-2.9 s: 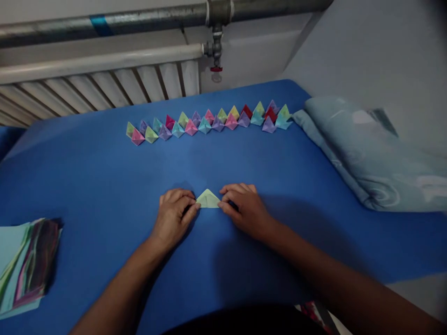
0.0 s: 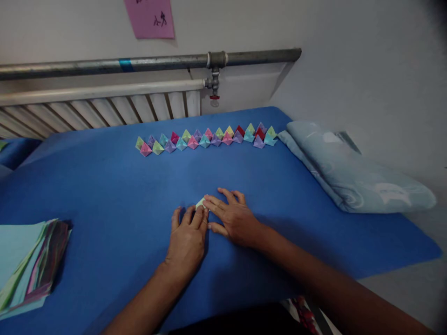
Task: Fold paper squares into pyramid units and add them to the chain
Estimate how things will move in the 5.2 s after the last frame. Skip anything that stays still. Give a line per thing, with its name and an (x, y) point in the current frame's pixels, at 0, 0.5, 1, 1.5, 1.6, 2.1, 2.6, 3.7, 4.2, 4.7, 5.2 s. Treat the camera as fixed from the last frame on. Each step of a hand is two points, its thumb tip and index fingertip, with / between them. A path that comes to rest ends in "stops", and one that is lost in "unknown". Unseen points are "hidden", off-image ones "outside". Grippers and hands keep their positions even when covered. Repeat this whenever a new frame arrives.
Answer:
light green folded paper: (203, 203) (204, 203) (207, 203) (212, 204) (213, 205) (213, 205) (212, 199) (199, 198) (196, 195) (200, 198) (200, 192)
left hand: (200, 224)/(210, 210) (196, 226)/(205, 210) (200, 225)/(210, 211) (206, 211)/(209, 208) (206, 211)/(210, 207) (207, 208)/(209, 205) (203, 202)/(204, 203) (204, 197)/(203, 195) (196, 200)/(196, 199) (196, 197)/(195, 191) (198, 194)/(197, 189)
right hand: (208, 224)/(203, 203) (207, 225)/(201, 204) (220, 229)/(214, 206) (236, 220)/(230, 207) (238, 218)/(232, 206) (239, 214)/(233, 205) (240, 208)/(233, 203) (208, 191)/(207, 191) (199, 202)/(197, 199) (207, 195)/(199, 190) (209, 190)/(202, 189)

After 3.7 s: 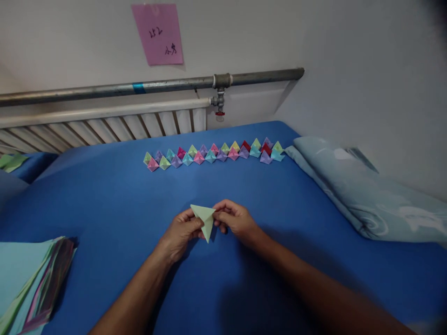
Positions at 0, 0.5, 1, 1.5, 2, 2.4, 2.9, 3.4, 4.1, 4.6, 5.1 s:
light green folded paper: (205, 219) (202, 216) (206, 218) (206, 213) (206, 218) (205, 227) (199, 222) (200, 220) (204, 213) (201, 220) (202, 231)
left hand: (210, 219)/(209, 215) (201, 220)/(201, 219) (202, 217)/(201, 211) (204, 216)/(203, 210) (208, 215)/(200, 207) (207, 212)/(206, 215) (197, 207)/(196, 216) (197, 207)/(194, 217) (203, 213)/(199, 225) (204, 212)/(200, 223) (207, 221)/(200, 232)
right hand: (214, 212)/(213, 210) (205, 224)/(203, 220) (213, 215)/(204, 209) (216, 211)/(208, 209) (210, 212)/(215, 209) (207, 218)/(211, 213) (204, 223)/(208, 233) (200, 229)/(204, 235) (204, 225)/(207, 230) (202, 232)/(203, 236) (208, 224)/(208, 220)

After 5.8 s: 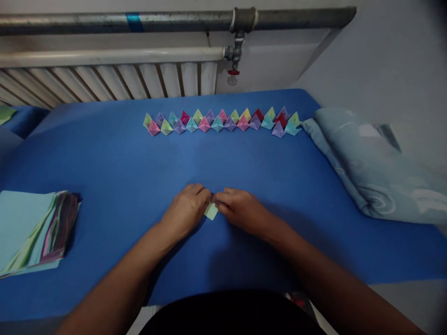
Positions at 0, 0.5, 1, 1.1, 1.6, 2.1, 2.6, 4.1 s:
left hand: (206, 200)/(207, 203) (205, 216)/(209, 209) (205, 211)/(209, 209) (205, 212)/(209, 209) (204, 210)/(208, 205) (207, 209)/(213, 200) (206, 202)/(210, 201) (207, 200)/(210, 199)
right hand: (219, 202)/(215, 208) (219, 213)/(212, 207) (219, 214)/(214, 208) (220, 210)/(216, 208) (221, 205)/(217, 209) (218, 205)/(219, 208) (219, 201)/(220, 206) (217, 200)/(223, 201)

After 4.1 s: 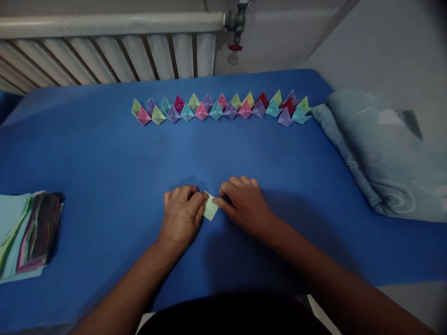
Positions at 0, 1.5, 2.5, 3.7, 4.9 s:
light green folded paper: (210, 207) (206, 206) (208, 196) (213, 203) (212, 197)
left hand: (204, 199)/(208, 197) (194, 204)/(201, 196) (205, 202)/(198, 202) (209, 202)/(212, 203) (208, 206)/(211, 205)
right hand: (215, 198)/(222, 199) (212, 199)/(211, 193) (226, 192)/(225, 184) (218, 202)/(215, 203) (224, 198)/(217, 199)

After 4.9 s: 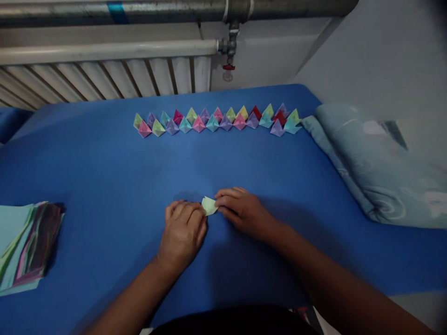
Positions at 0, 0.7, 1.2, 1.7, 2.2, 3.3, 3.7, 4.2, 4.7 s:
left hand: (204, 214)/(207, 214) (204, 216)/(210, 212) (205, 215)/(212, 214) (203, 214)/(214, 207) (210, 211)/(212, 205) (203, 201)/(206, 194) (204, 202)/(208, 194) (205, 208)/(212, 206) (205, 210)/(213, 206)
right hand: (220, 206)/(214, 207) (223, 209)/(213, 210) (221, 210)/(211, 211) (221, 209)/(215, 208) (219, 205)/(216, 207) (215, 199)/(218, 205) (216, 199)/(218, 204) (221, 198)/(222, 200) (219, 198)/(216, 199)

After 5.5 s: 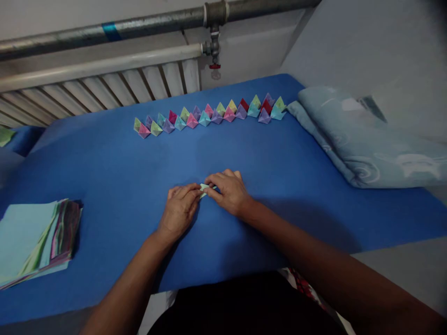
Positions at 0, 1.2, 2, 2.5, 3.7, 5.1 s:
light green folded paper: (203, 190) (208, 188) (204, 185) (204, 183) (198, 179) (201, 186)
left hand: (198, 195)/(203, 192) (206, 195)/(204, 195) (202, 190)/(205, 186) (201, 187)/(204, 185) (196, 181)/(200, 175) (207, 185)/(201, 171)
right hand: (205, 188)/(204, 185) (215, 184)/(213, 178) (207, 178)/(207, 174) (206, 183)/(203, 176) (200, 184)/(200, 176) (201, 181)/(200, 183)

